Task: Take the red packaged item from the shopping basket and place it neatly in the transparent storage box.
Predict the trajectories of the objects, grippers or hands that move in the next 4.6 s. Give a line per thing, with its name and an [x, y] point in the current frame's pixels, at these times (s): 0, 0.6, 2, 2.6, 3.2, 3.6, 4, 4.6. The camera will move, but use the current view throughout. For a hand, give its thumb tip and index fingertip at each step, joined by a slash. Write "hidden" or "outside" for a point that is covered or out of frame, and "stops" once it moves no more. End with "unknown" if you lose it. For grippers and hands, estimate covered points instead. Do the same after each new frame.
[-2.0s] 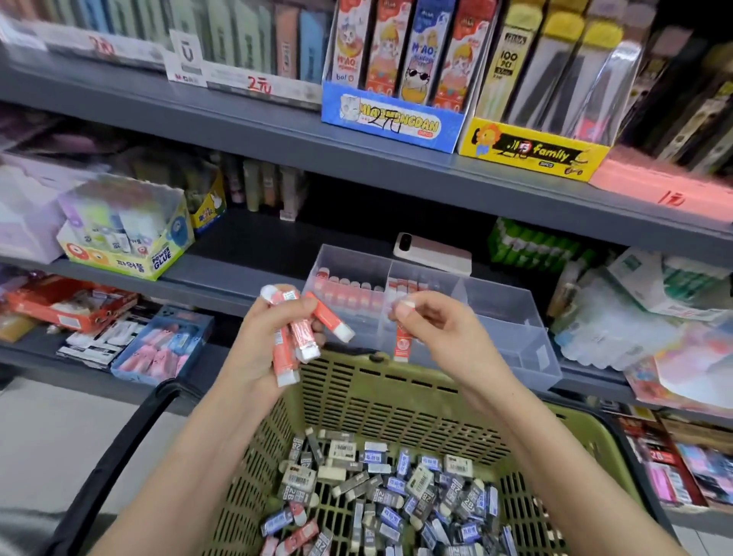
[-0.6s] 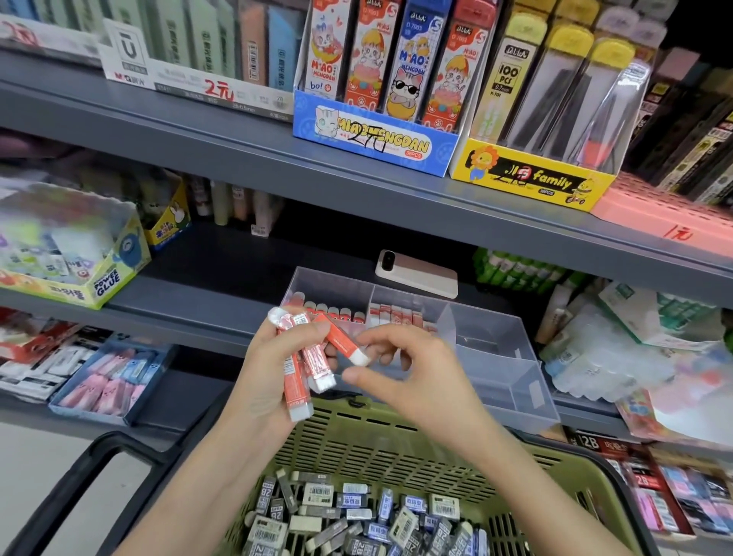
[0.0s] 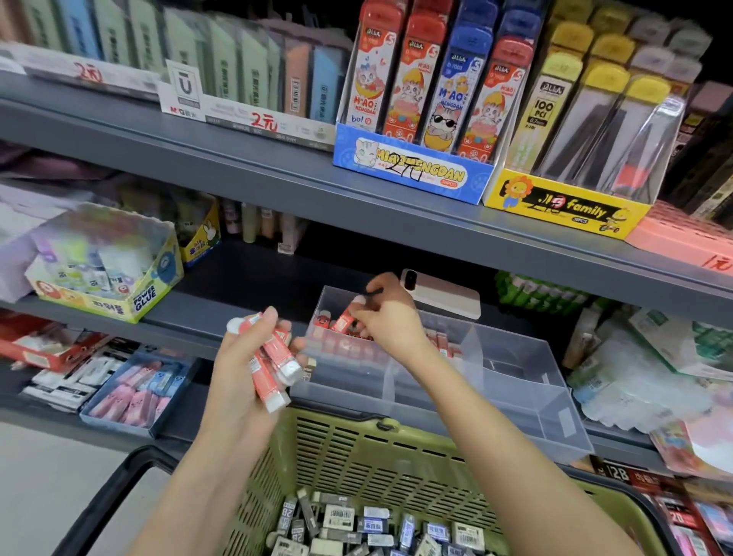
bunch of red-sleeved erasers: [266, 360] [268, 356] [328, 373] [361, 384] [351, 389] [279, 351] [280, 352] [345, 409]
red-sleeved eraser: hidden hidden hidden [369, 361] [386, 334] [350, 333] hidden hidden
red-sleeved eraser: hidden hidden hidden hidden hidden [276, 355] [282, 353] [470, 329]
left hand: [279, 314]/[276, 321] [263, 303]/[273, 319] [341, 323]/[341, 342] [360, 319]/[378, 348] [360, 320]/[383, 345] [236, 298]/[279, 317] [235, 299]/[277, 311] [339, 322]/[371, 359]
right hand: [355, 305]/[364, 294] [273, 338]/[279, 338] [456, 315]/[462, 323] [443, 309]/[446, 326] [381, 324]/[385, 308] [357, 313]/[348, 312] [324, 297]/[321, 308] [472, 318]/[474, 316]

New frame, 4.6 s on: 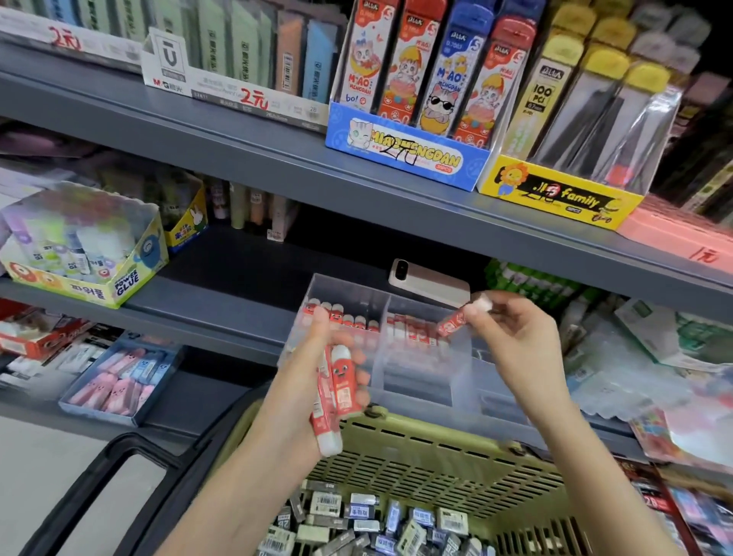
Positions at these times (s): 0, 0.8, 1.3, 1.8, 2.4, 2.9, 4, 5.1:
bunch of red-sleeved erasers: [333, 395] [338, 406] [331, 401] [312, 386] [281, 374] [283, 377] hidden hidden
red-sleeved eraser: [460, 318] [455, 339] [450, 345] [451, 346] hidden hidden hidden hidden
red-sleeved eraser: hidden hidden hidden [320, 363] [361, 307] [350, 317] [348, 320] hidden
red-sleeved eraser: hidden hidden hidden hidden hidden hidden [277, 340] [345, 314]
left hand: [328, 308]/[360, 347] [339, 323]/[364, 355] [325, 321]/[353, 346] [290, 316]/[312, 323] [251, 312]/[276, 302] [252, 312]/[277, 301] [272, 320]/[270, 290] [347, 310]/[344, 299]
right hand: [463, 307]/[464, 305] [450, 323]/[459, 318] [444, 327]/[447, 319] [317, 359]/[335, 345] [363, 298]/[360, 285] [359, 313]/[353, 307] [361, 315]/[357, 305] [345, 332]/[347, 322]

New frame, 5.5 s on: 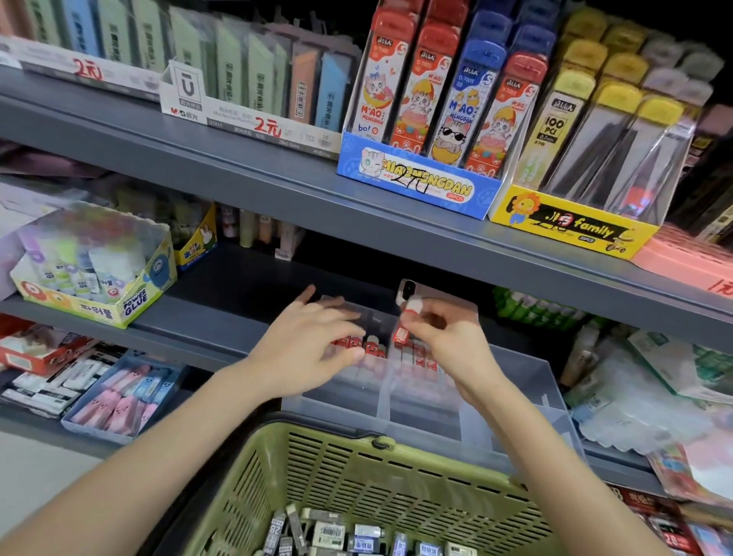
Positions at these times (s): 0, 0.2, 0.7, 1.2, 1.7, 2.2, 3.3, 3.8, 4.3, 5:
red-sleeved eraser: [405, 323] [391, 322] [382, 338] [378, 350] [382, 358] stops
bunch of red-sleeved erasers: hidden hidden hidden hidden hidden hidden outside outside [263, 525] [274, 545]
left hand: [365, 346]/[370, 329] [374, 359]/[382, 342] [373, 347]/[373, 361] [368, 342]/[371, 348] [300, 403]/[307, 384] [263, 549]/[274, 477] [254, 548]/[257, 492] [315, 524]/[324, 504] [293, 460]/[287, 487] [312, 468]/[315, 478]
right hand: [401, 315]/[401, 318] [384, 312]/[393, 292] [376, 326]/[384, 314] [377, 329]/[386, 339] [387, 452]/[384, 449] outside outside outside outside outside/[358, 555]

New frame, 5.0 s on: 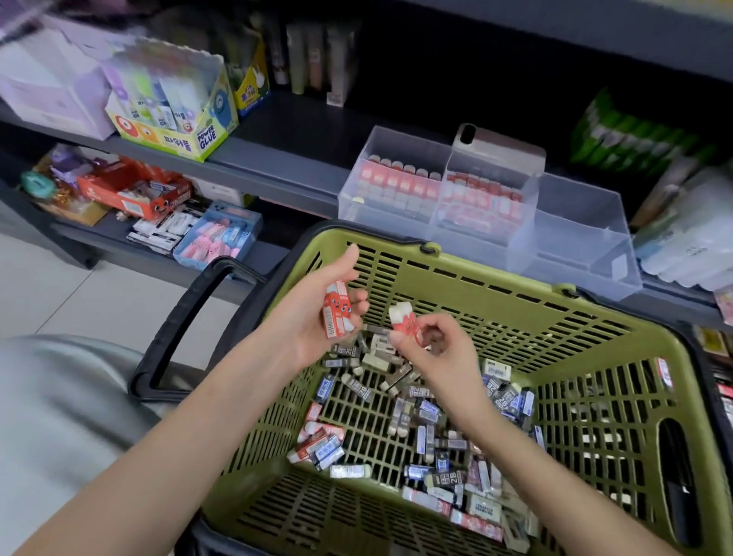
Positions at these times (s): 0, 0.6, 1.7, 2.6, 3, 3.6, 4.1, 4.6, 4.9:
bunch of red-sleeved erasers: [337, 311] [327, 297] [331, 293] [343, 320] [392, 293] [372, 253] [388, 276] [348, 205] [305, 152]
red-sleeved eraser: hidden hidden hidden hidden hidden [450, 194] [418, 211] [439, 155] [391, 148]
red-sleeved eraser: hidden hidden hidden hidden hidden hidden hidden [370, 158] [304, 99]
left hand: [365, 252]/[368, 277] [351, 263]/[343, 256] [361, 256]/[366, 258] [388, 272]/[381, 284] [431, 236]/[446, 246] [390, 210]/[411, 223] [418, 234]/[427, 226] [372, 171]/[380, 172] [305, 106]/[317, 111]
right hand: [387, 336]/[404, 333] [338, 406]/[329, 389] [302, 463]/[322, 456] [384, 318]/[388, 328] [423, 225]/[398, 266] [481, 170]/[439, 193] [404, 206]/[396, 206] [439, 154]/[436, 138] [392, 145]/[398, 134]

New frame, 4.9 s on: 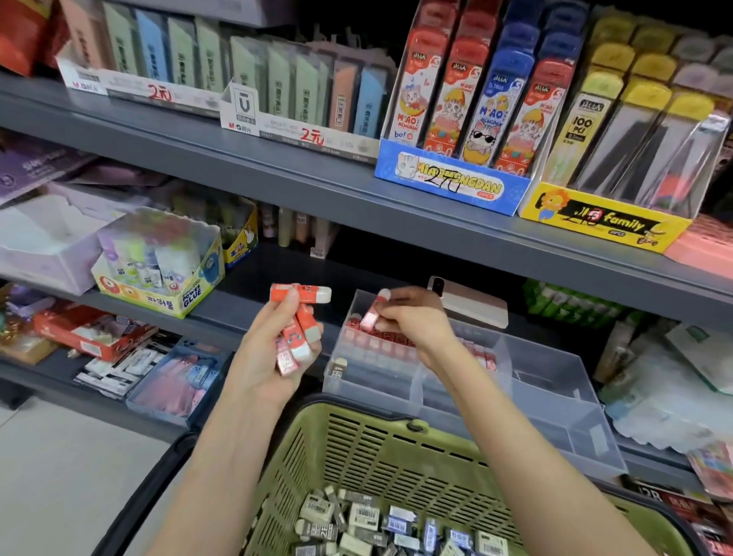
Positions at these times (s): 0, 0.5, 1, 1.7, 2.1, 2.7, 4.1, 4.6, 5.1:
bunch of red-sleeved erasers: [295, 335] [306, 347] [314, 354] [304, 351] [308, 357] stops
red-sleeved eraser: [373, 312] [352, 323] [345, 322] stops
red-sleeved eraser: [300, 295] [312, 305] [347, 296] [365, 325] [363, 325] stops
red-sleeved eraser: hidden hidden hidden hidden hidden [385, 322] [370, 329] stops
left hand: [299, 295]/[310, 297] [311, 308]/[321, 308] [320, 315]/[328, 303] [305, 310]/[305, 307] [322, 314]/[321, 315] [319, 309]/[319, 321] [304, 304]/[311, 314] stops
right hand: [375, 311]/[380, 300] [354, 323]/[358, 319] [362, 297]/[357, 292] [369, 313]/[371, 313] [311, 335]/[325, 338] [388, 325]/[397, 307] [413, 314]/[412, 307] [404, 307]/[394, 305] [399, 316]/[392, 317]

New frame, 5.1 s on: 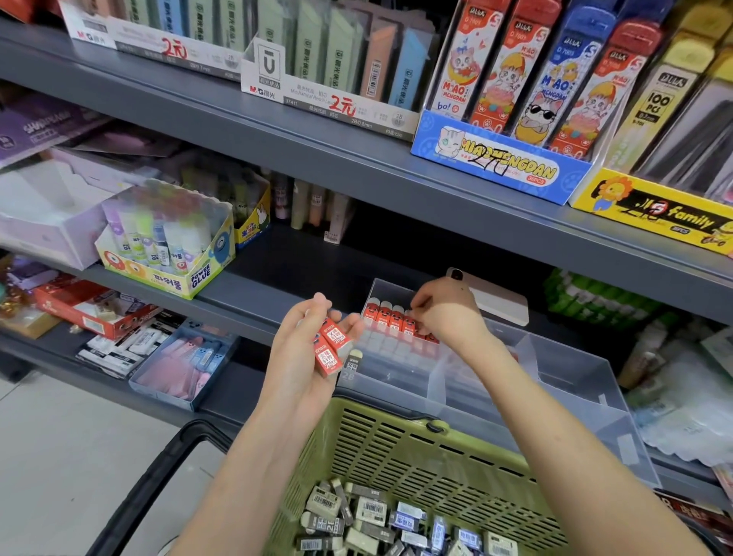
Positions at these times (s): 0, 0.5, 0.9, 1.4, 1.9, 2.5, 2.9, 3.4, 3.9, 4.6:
bunch of red-sleeved erasers: [329, 346] [350, 356] [345, 352] [345, 346] [348, 348] [339, 354] [343, 341] [343, 344] [336, 351] [328, 338]
red-sleeved eraser: hidden [355, 343] [436, 321] [431, 332] [427, 331] [421, 329] [421, 329] [421, 329] hidden hidden
red-sleeved eraser: hidden hidden hidden [350, 337] [355, 336] [441, 309] [434, 329] [434, 333] hidden hidden
red-sleeved eraser: hidden hidden hidden hidden hidden hidden [352, 338] [370, 336] [401, 306] [372, 309]
left hand: [323, 294]/[333, 304] [339, 296]/[372, 295] [336, 298]/[356, 295] [333, 296]/[356, 292] [336, 294]/[369, 287] [332, 295]/[346, 307] [347, 317]/[345, 302] [358, 314]/[352, 302] [337, 301]/[351, 295] [314, 301]/[325, 296]
right hand: [417, 308]/[410, 309] [345, 345]/[336, 316] [435, 299]/[440, 297] [419, 310]/[416, 311] [352, 341]/[358, 367] [439, 285]/[433, 276] [431, 305]/[424, 292] [426, 307]/[430, 320] [396, 294]/[405, 332] [374, 292]/[377, 326]

